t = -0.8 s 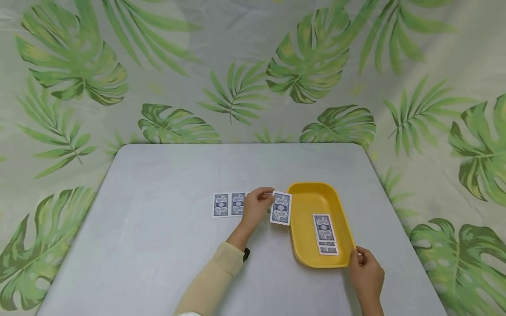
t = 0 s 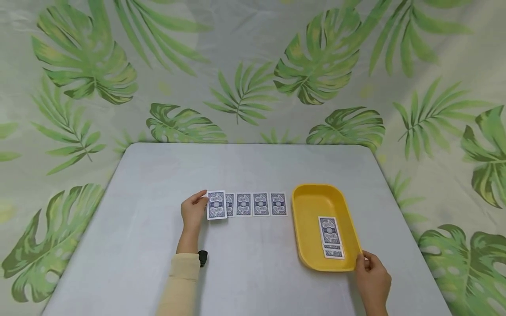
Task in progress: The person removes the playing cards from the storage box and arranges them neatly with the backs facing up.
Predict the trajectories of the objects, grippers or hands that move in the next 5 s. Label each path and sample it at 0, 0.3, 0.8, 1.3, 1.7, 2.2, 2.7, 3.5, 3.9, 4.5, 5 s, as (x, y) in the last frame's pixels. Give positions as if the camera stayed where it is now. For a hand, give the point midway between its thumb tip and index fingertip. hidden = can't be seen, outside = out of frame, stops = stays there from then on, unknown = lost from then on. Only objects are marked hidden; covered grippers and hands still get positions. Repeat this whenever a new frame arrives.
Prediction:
blue-backed playing card: (217, 205) (206, 204) stops
left hand: (211, 194) (202, 195) (203, 195) (206, 198) (207, 198) (206, 198) (217, 195) (283, 191) (310, 201) (325, 211) (327, 219)

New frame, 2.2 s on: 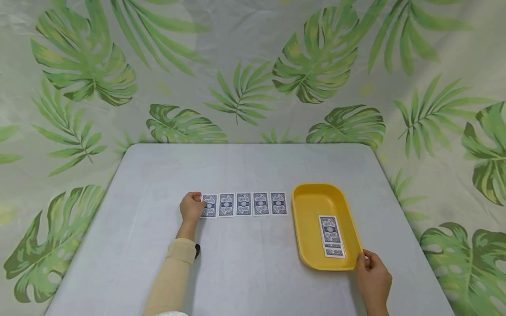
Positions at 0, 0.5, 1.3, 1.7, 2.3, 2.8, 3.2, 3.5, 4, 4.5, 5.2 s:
blue-backed playing card: (330, 229) (330, 229) (330, 229) (330, 229) (330, 229) (330, 229) (331, 229) (332, 227) (331, 223) (331, 216) (303, 206)
left hand: (206, 198) (217, 195) (283, 190) (310, 200) (325, 210) (327, 218) (327, 221) (326, 222) (324, 214) (325, 203) (301, 190)

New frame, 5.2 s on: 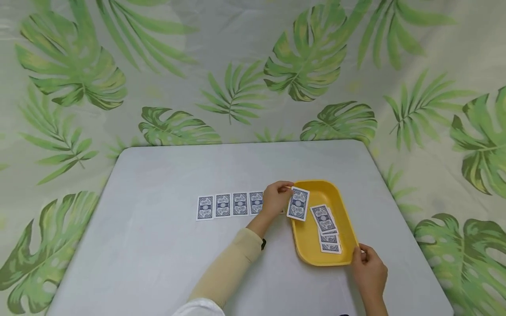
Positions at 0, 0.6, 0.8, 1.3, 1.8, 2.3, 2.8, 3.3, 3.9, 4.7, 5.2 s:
blue-backed playing card: (298, 204) (267, 208) (254, 209) (216, 209) (194, 209) (185, 209) stops
left hand: (296, 187) (264, 192) (250, 194) (212, 195) (190, 196) (182, 198) (183, 197) (182, 198) (243, 187) (321, 198) (322, 203)

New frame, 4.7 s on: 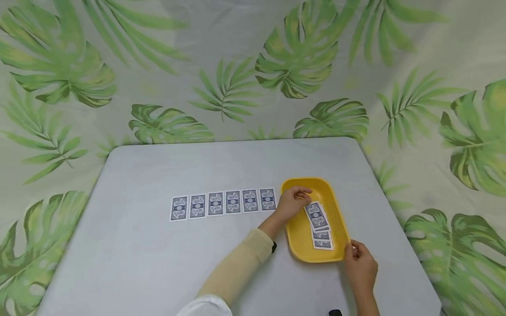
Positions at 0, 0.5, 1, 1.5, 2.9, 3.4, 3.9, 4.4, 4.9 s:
blue-backed playing card: (316, 215) (316, 215) (317, 216) (319, 217) (294, 212) (276, 220) (268, 229) (267, 230) (268, 225)
left hand: (314, 195) (315, 201) (311, 209) (312, 211) (292, 197) (275, 205) (267, 214) stops

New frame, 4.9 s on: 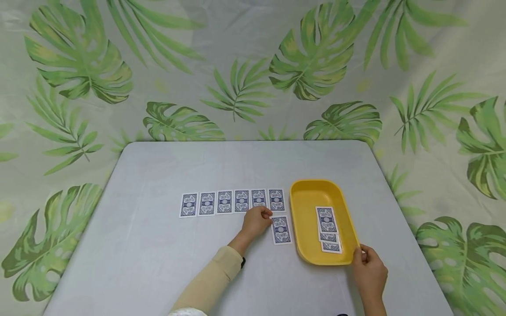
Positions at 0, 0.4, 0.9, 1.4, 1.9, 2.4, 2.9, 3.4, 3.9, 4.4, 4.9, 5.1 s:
blue-backed playing card: (327, 220) (327, 220) (327, 220) (327, 220) (327, 220) (327, 220) (328, 220) (329, 220) (330, 217) (316, 215) (289, 220) (277, 224)
left hand: (275, 217) (277, 216) (286, 209) (304, 203) (324, 207) (325, 209) (324, 216) (324, 210) (327, 203) (312, 198) (285, 204) (272, 208)

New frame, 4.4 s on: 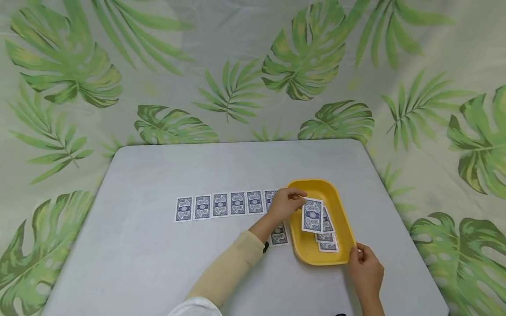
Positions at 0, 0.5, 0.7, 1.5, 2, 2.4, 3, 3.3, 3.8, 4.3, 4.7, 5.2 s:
blue-backed playing card: (312, 215) (286, 221) (274, 226) (259, 231) stops
left hand: (308, 198) (281, 205) (268, 210) (255, 215) (254, 217) (252, 218) (254, 213) (264, 207) (288, 201) (313, 203) (318, 205) (318, 207)

